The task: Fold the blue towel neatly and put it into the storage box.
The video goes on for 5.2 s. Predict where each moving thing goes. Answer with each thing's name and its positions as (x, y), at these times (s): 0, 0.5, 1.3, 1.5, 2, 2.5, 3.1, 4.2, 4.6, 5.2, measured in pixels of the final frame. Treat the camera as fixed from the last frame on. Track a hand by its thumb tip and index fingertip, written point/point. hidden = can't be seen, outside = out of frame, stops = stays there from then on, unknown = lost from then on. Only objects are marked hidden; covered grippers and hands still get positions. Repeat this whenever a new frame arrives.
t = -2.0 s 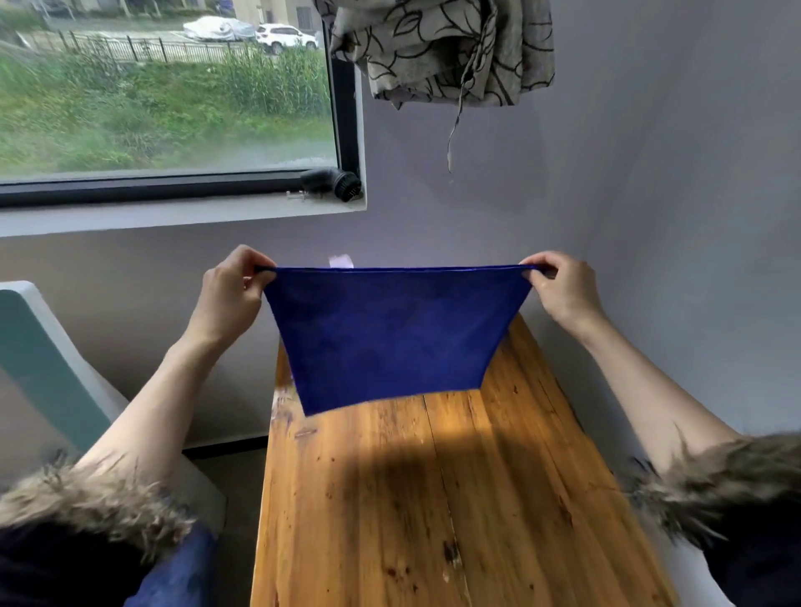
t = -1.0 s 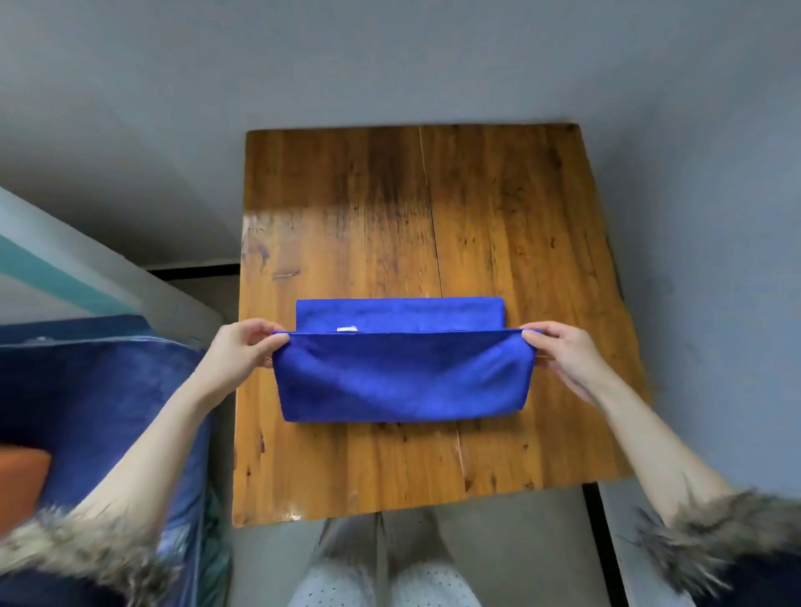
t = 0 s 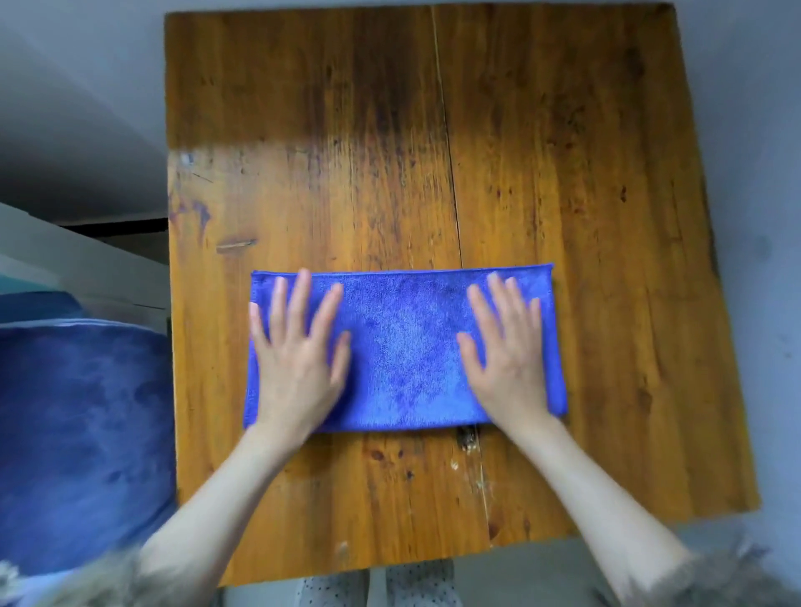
blue towel: (405, 349) (403, 351) (392, 330) (383, 323) (479, 327) (463, 325) (455, 322) (455, 323) (462, 358) (428, 438)
left hand: (340, 332)/(331, 289) (283, 343)/(276, 306) (241, 322)/(229, 326) (245, 294)/(223, 290) (495, 305)/(488, 284) (519, 316)/(520, 296) (462, 363)/(448, 318) (377, 317)/(372, 297) (407, 337)/(413, 346) (365, 434)/(359, 436)
right hand: (465, 328)/(477, 284) (469, 357)/(483, 314) (368, 360)/(376, 316) (373, 333)/(374, 292) (552, 338)/(528, 323) (531, 346)/(517, 340) (488, 332)/(493, 291) (521, 306)/(530, 293) (511, 337)/(508, 338) (482, 408)/(466, 400)

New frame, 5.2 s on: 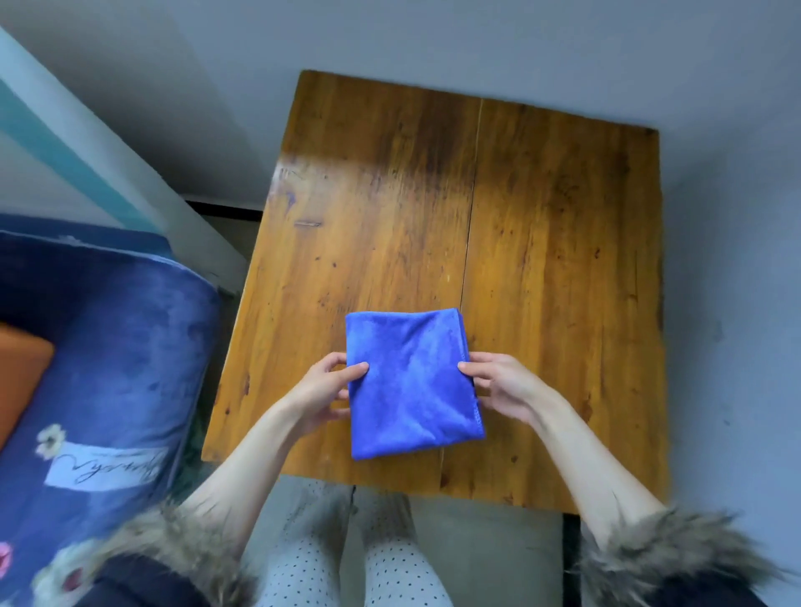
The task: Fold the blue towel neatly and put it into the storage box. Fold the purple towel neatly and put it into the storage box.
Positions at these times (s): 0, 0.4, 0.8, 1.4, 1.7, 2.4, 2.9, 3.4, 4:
blue towel: (412, 383) (247, 439) outside outside outside outside outside outside outside
left hand: (369, 365)/(364, 366) (187, 442)/(192, 437) outside outside outside outside outside outside outside
right hand: (455, 369)/(445, 362) (287, 409)/(283, 392) outside outside outside outside outside outside outside

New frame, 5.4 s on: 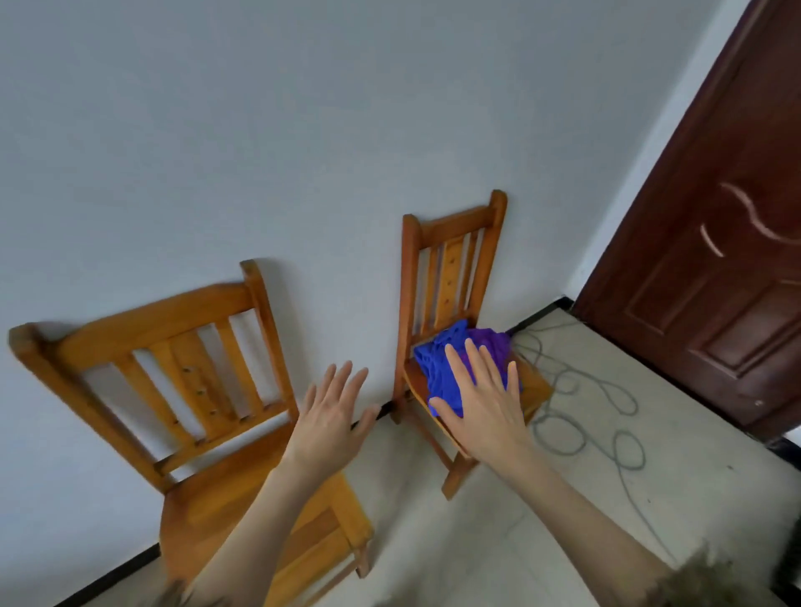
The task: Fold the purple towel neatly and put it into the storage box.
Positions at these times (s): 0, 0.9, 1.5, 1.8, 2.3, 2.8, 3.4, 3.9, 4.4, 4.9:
purple towel: (493, 349) (493, 349) (479, 365) (485, 332) (487, 291) (523, 227) (493, 255) outside hidden hidden
left hand: (377, 399)/(365, 359) (461, 370)/(451, 363) (463, 391)/(455, 380) (479, 345)/(474, 341) (475, 259)/(481, 252) (481, 192)/(491, 188) (361, 182)/(373, 177) unknown
right hand: (433, 395)/(450, 348) (492, 345)/(486, 329) (486, 362)/(486, 358) (481, 340)/(482, 342) (497, 293)/(499, 296) (543, 188)/(539, 184) (447, 131)/(451, 134) outside unknown

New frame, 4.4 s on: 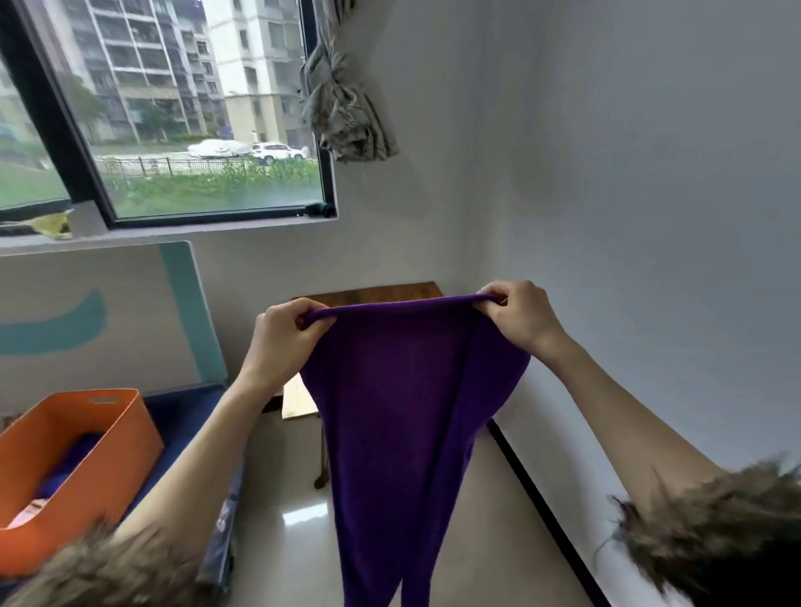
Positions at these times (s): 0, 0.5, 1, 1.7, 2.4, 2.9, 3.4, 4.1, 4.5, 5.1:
purple towel: (403, 432) (378, 298) (355, 269) (371, 327) (370, 352) (368, 339) (371, 347) (378, 349) (385, 340) (393, 341)
left hand: (330, 318)/(335, 316) (319, 218)/(320, 220) (315, 218)/(315, 220) (335, 302)/(338, 302) (372, 338)/(375, 325) (330, 349)/(319, 338) (344, 375)/(347, 359) (396, 332)/(399, 331) (417, 332)/(421, 327) (434, 338)/(438, 329)
right hand: (474, 297)/(470, 302) (414, 194)/(412, 197) (382, 199)/(382, 200) (381, 294)/(381, 296) (369, 365)/(386, 347) (379, 341)/(378, 327) (371, 365)/(379, 344) (422, 353)/(436, 341) (437, 347)/(452, 343) (449, 357)/(464, 342)

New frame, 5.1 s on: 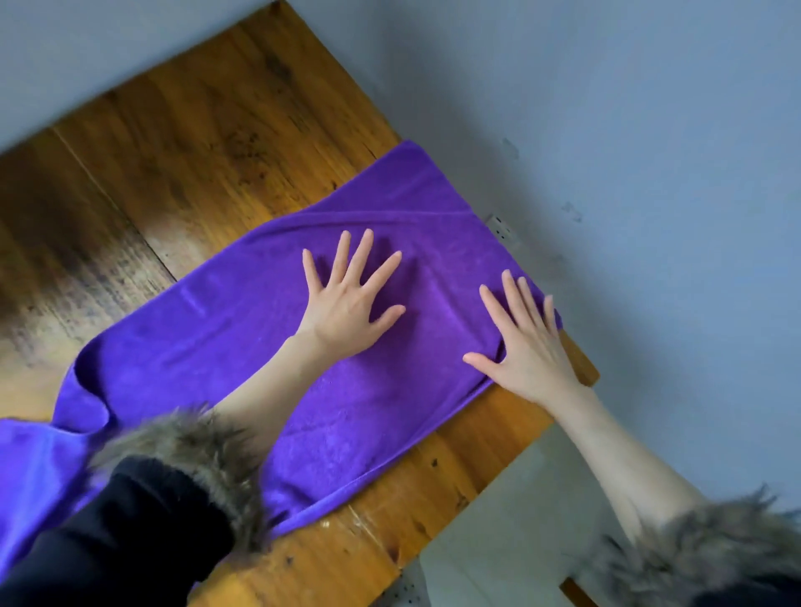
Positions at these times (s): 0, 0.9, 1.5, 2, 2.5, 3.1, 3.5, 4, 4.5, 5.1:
purple towel: (288, 363) (259, 387) (202, 416) (209, 423) (145, 475) (140, 484) (151, 461) (190, 423) (175, 448) (388, 324)
left hand: (403, 305)/(396, 251) (40, 454)/(53, 411) outside outside outside outside outside outside outside (306, 51)/(315, 70)
right hand: (464, 353)/(485, 282) (151, 442)/(130, 396) (77, 504)/(88, 449) (113, 595)/(95, 542) outside outside outside (233, 458)/(201, 483) (280, 425)/(261, 472) (587, 314)/(575, 326)

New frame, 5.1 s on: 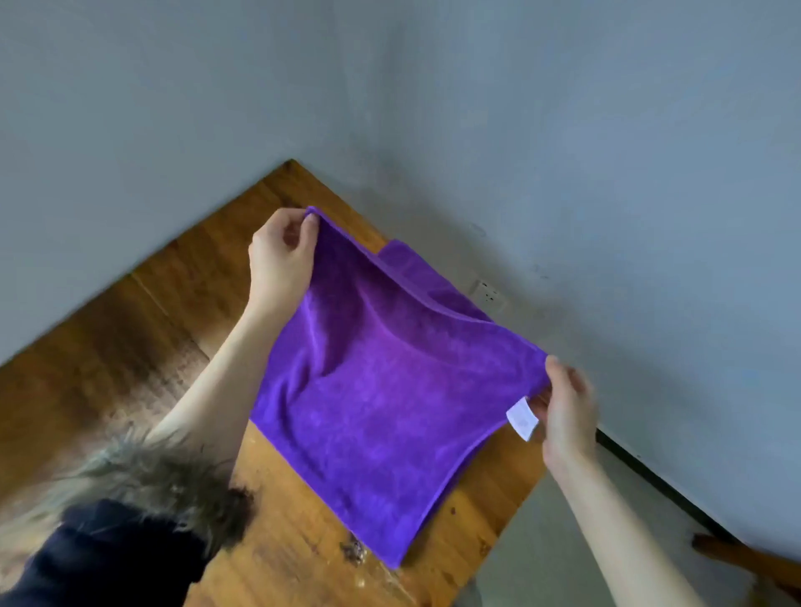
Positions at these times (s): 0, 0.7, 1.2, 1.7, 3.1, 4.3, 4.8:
purple towel: (388, 388) (373, 424) (327, 499) (328, 487) hidden outside outside
left hand: (309, 214)/(316, 222) (347, 326)/(342, 321) (257, 364)/(257, 356) (304, 348)/(311, 347) unknown
right hand: (546, 357)/(538, 368) (461, 401)/(455, 405) (480, 438)/(478, 436) (469, 431)/(470, 433) unknown

